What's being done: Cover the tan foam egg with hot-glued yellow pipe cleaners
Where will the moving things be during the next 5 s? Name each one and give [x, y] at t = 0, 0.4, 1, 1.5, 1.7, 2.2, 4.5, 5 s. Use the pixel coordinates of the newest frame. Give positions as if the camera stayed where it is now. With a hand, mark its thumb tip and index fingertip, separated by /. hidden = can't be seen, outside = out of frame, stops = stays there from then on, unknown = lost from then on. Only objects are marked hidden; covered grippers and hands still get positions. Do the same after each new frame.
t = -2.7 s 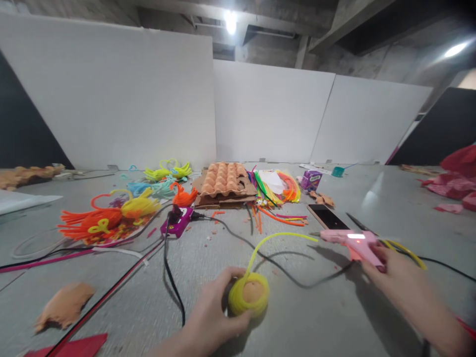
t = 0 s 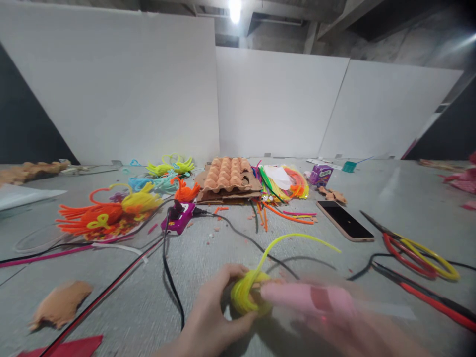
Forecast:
pink hot glue gun: [312, 301] [312, 298] [313, 292] [313, 289] [313, 288] [313, 283] [320, 275] [352, 253]
right hand: [308, 313]/[297, 293] [312, 315]/[296, 287] [328, 327]/[302, 313] [328, 327]/[303, 312] [328, 326]/[311, 309] [316, 303]/[310, 289] [324, 291]/[316, 283] [342, 269]/[348, 287]

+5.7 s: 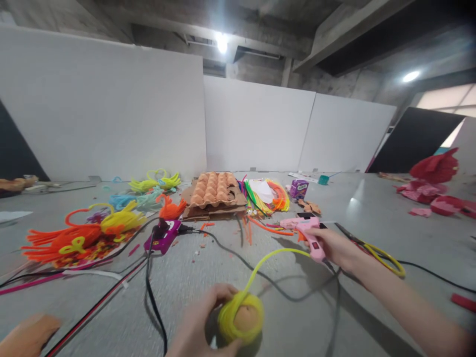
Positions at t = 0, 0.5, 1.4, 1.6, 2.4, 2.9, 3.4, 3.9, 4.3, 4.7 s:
tan foam egg wrapped in yellow pipe cleaner: [241, 318] [241, 320] [244, 320] [244, 320] [244, 319] [243, 318] [243, 317] [244, 321] [238, 339] [241, 345]
pink hot glue gun: [306, 230] [290, 246] stops
left hand: [232, 340]/[237, 307] [229, 342]/[230, 306] [235, 345]/[238, 308] [235, 343]/[236, 309] [233, 336]/[239, 317] [231, 335]/[237, 321] [228, 333]/[238, 321] [231, 337]/[239, 312] outside/[252, 318] outside/[256, 320]
right hand: [299, 227]/[301, 236] [286, 245]/[285, 244] [267, 278]/[256, 284] [275, 286]/[264, 297] [286, 314]/[264, 317] [282, 319]/[264, 323] [282, 320]/[263, 317] [278, 323]/[261, 318] [277, 335]/[255, 326] [264, 356]/[250, 324]

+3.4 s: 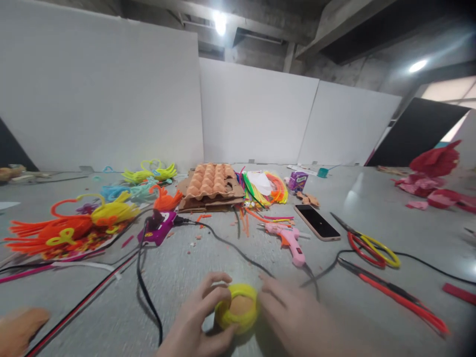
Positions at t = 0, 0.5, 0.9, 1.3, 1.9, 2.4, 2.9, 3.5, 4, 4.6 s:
tan foam egg wrapped in yellow pipe cleaner: [237, 308] [238, 312] [232, 330] [235, 336] [237, 342] stops
red-handled metal snips: [387, 293] [387, 293] [387, 293] [387, 293] [387, 293] [385, 288] [306, 336] [260, 336] [263, 327] [264, 327]
left hand: [222, 324]/[232, 312] [225, 327]/[234, 304] [231, 356]/[246, 310] outside/[250, 312] outside/[254, 331] outside/[252, 327] outside/[250, 321] outside/[249, 323] stops
right hand: [277, 310]/[258, 308] [273, 314]/[256, 310] [272, 326]/[250, 317] [258, 346]/[245, 315] [253, 356]/[243, 326] [369, 270]/[360, 261] [306, 343]/[286, 323] [266, 349]/[248, 337] [287, 337]/[255, 337] [273, 326]/[252, 330]

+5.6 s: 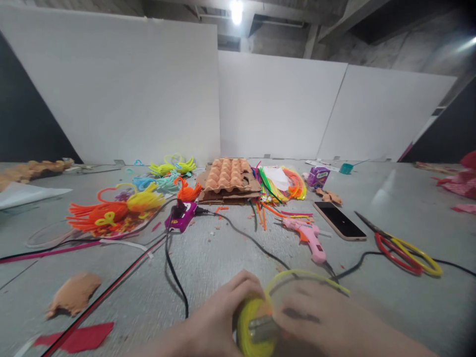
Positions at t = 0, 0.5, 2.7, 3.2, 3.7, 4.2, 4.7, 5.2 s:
tan foam egg wrapped in yellow pipe cleaner: [257, 327] [257, 326] [253, 310] [248, 300] [246, 293] [246, 291] [239, 285] [239, 283]
red-handled metal snips: [286, 325] [284, 329] hidden [435, 306] stops
left hand: outside/[269, 309] outside/[270, 310] [256, 355]/[265, 291] [246, 337]/[246, 264] [246, 324]/[245, 260] [249, 323]/[245, 260] [247, 317]/[239, 256] [247, 311]/[238, 255]

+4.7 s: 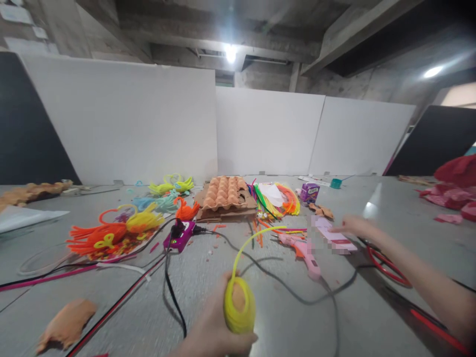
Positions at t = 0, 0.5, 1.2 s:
tan foam egg wrapped in yellow pipe cleaner: [239, 305] [239, 303] [248, 311]
left hand: [248, 340]/[238, 274] [248, 333]/[238, 274] [250, 349]/[251, 288]
right hand: [331, 224]/[333, 220] [300, 248]/[306, 248] [300, 255]/[303, 252]

